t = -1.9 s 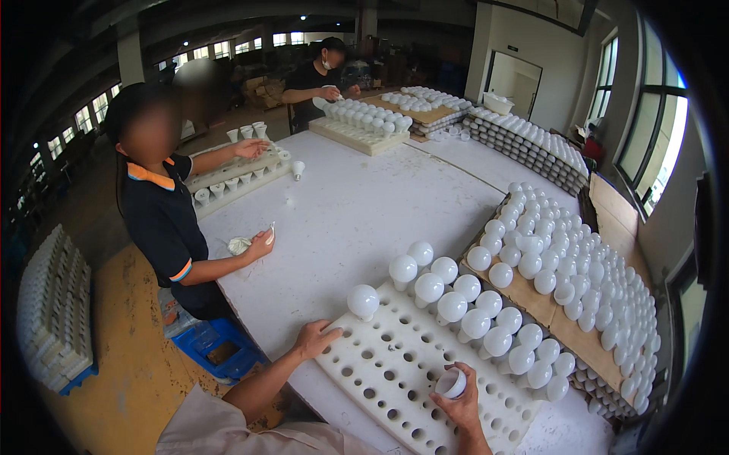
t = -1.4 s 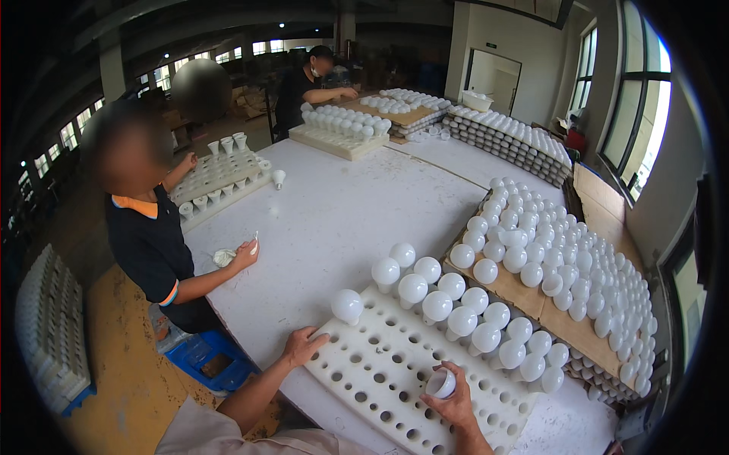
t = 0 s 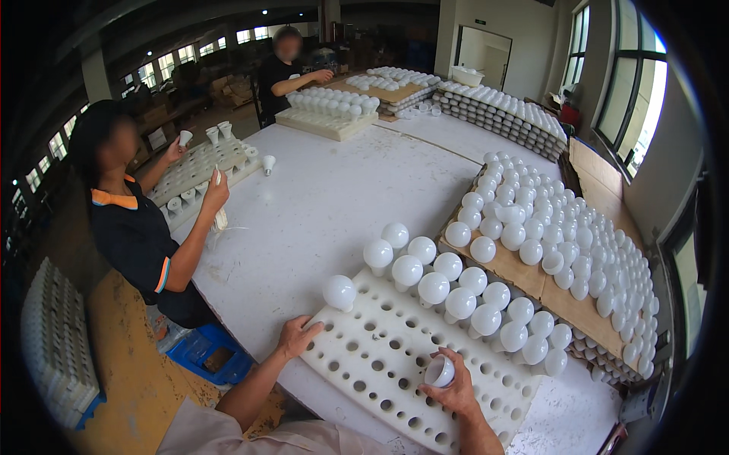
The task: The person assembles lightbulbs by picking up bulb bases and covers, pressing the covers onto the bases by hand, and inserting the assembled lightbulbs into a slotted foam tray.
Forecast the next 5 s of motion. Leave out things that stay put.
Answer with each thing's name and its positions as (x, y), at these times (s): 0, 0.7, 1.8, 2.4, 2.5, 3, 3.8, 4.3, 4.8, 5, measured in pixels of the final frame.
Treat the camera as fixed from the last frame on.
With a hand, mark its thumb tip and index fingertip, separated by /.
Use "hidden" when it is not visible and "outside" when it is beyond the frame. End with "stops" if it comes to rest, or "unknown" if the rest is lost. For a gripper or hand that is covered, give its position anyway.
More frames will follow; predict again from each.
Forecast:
white dome bulb cover: (440, 371) (446, 368) (444, 368) (444, 369) (444, 369) (444, 369) (446, 367) (452, 367) (428, 378) (424, 381)
white LED bulb base: hidden hidden hidden hidden hidden hidden (320, 277) (296, 263) (383, 371) (386, 376)
left hand: (321, 326)/(318, 327) (325, 324)/(321, 323) (324, 325)/(321, 324) (324, 325)/(320, 325) (323, 325)/(320, 325) (323, 326)/(321, 326) (296, 286)/(315, 262) (307, 276)/(300, 266) (381, 393)/(388, 373) (382, 398)/(388, 379)

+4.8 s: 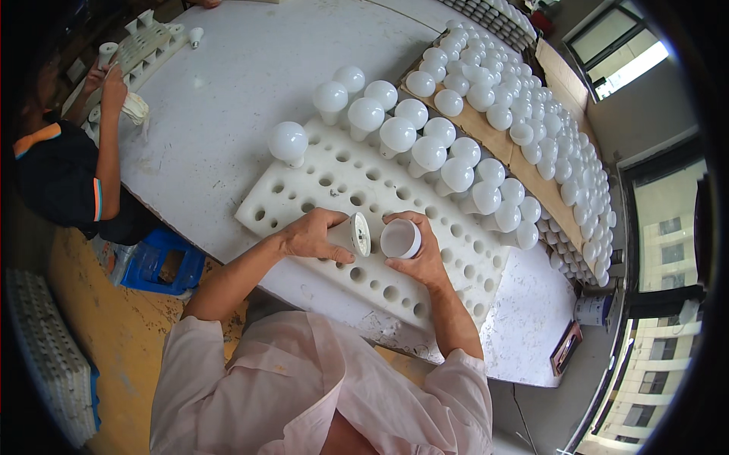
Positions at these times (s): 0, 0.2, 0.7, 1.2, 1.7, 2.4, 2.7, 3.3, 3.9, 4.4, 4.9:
white dome bulb cover: (400, 239) (397, 244) (386, 244) (378, 247) (381, 274) (386, 269) (383, 272) (385, 273) (372, 213) (332, 160) (328, 163)
white LED bulb base: (349, 234) (352, 240) (351, 241) (351, 243) (357, 260) (362, 260) (361, 261) (363, 261) hidden hidden hidden
left hand: (350, 260)/(353, 236) (352, 267)/(354, 244) (350, 265)/(353, 246) (352, 270)/(352, 248) (366, 290)/(357, 263) (387, 273)/(367, 269) (383, 277)/(361, 272) (384, 276)/(361, 273) (373, 245)/(366, 196) (343, 185)/(320, 145) (322, 199)/(309, 166)
right hand: (384, 264)/(397, 217) (380, 271)/(391, 220) (369, 274)/(376, 222) (361, 273)/(369, 219) (364, 277)/(365, 259) (364, 276)/(371, 247) (364, 277)/(367, 250) (371, 271)/(371, 256) (378, 257)/(400, 213) (386, 243)/(399, 212) (398, 237)/(410, 210)

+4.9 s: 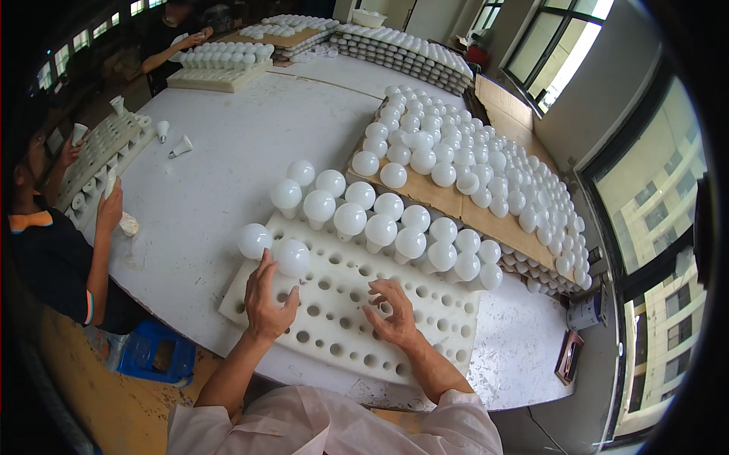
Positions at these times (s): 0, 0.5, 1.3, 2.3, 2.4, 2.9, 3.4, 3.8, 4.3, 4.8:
white dome bulb cover: (420, 141) (420, 141) (431, 197) (367, 290) (366, 292) (381, 284) (381, 285) (379, 288) stops
left hand: (292, 289)/(274, 263) (274, 316)/(271, 302) (283, 314)/(280, 306) (269, 314)/(270, 310) (269, 313)/(270, 309) (272, 313)/(274, 308) (269, 311)/(269, 305) (210, 273)/(210, 266) (225, 277)/(223, 272) (224, 276)/(222, 271)
right hand: (367, 310)/(371, 285) (420, 167)/(433, 144) (430, 218)/(437, 191) (366, 304)/(362, 267) (361, 309)/(359, 269) (378, 296)/(376, 262) (376, 298)/(376, 266) (378, 302)/(375, 270) (377, 303)/(372, 271) (373, 307)/(369, 273)

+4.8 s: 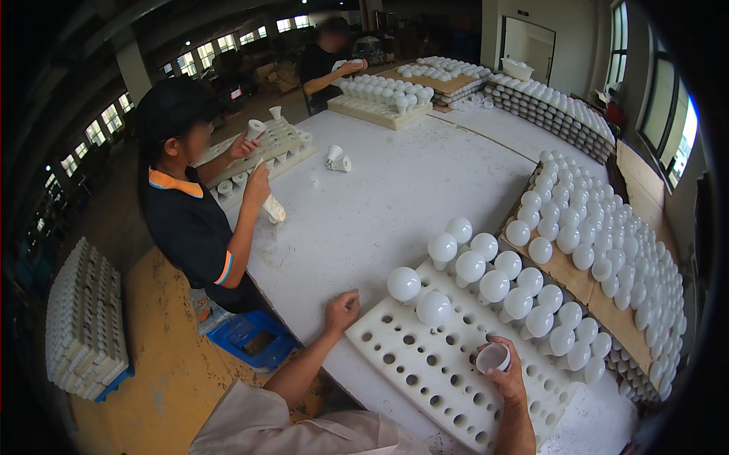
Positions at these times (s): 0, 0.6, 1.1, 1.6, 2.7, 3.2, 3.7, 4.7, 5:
white dome bulb cover: (493, 358) (494, 359) (492, 360) (493, 359) (492, 358) (496, 354) (479, 368) (460, 377) (455, 378)
white LED bulb base: hidden hidden hidden hidden (318, 252) (337, 259) (426, 359) (436, 370) (435, 371)
left hand: (357, 300)/(357, 295) (356, 300)/(357, 296) (357, 299)/(358, 296) (357, 300)/(358, 295) (299, 266)/(302, 244) (334, 271)/(333, 251) (417, 380)/(429, 359) (432, 389)/(437, 373) (432, 389)/(437, 374)
right hand: (485, 373)/(493, 340) (485, 373)/(493, 339) (484, 374)/(493, 340) (484, 374)/(492, 341) (483, 374)/(491, 340) (483, 374)/(495, 336) (463, 389)/(478, 349) (444, 398)/(457, 354) (439, 397)/(454, 353)

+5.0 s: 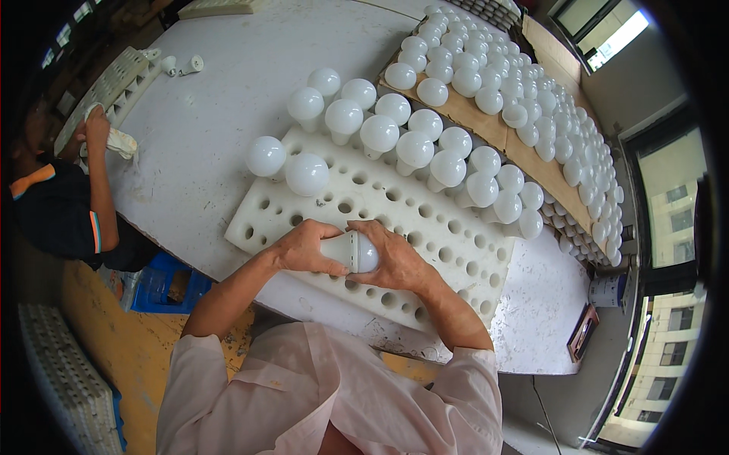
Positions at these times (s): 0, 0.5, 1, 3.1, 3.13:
white dome bulb cover: (363, 253) (363, 262) (363, 262) (357, 191) (357, 191)
white LED bulb base: (337, 250) (342, 251) (344, 253) (347, 209) (347, 209)
left hand: (342, 273)/(344, 253) (356, 277)/(350, 253) (362, 271)/(348, 258) (241, 211)/(244, 201) (225, 195)/(227, 185)
right hand: (354, 280)/(353, 223) (353, 279)/(350, 233) (352, 282)/(347, 238) (365, 217)/(376, 178) (367, 216)/(377, 180)

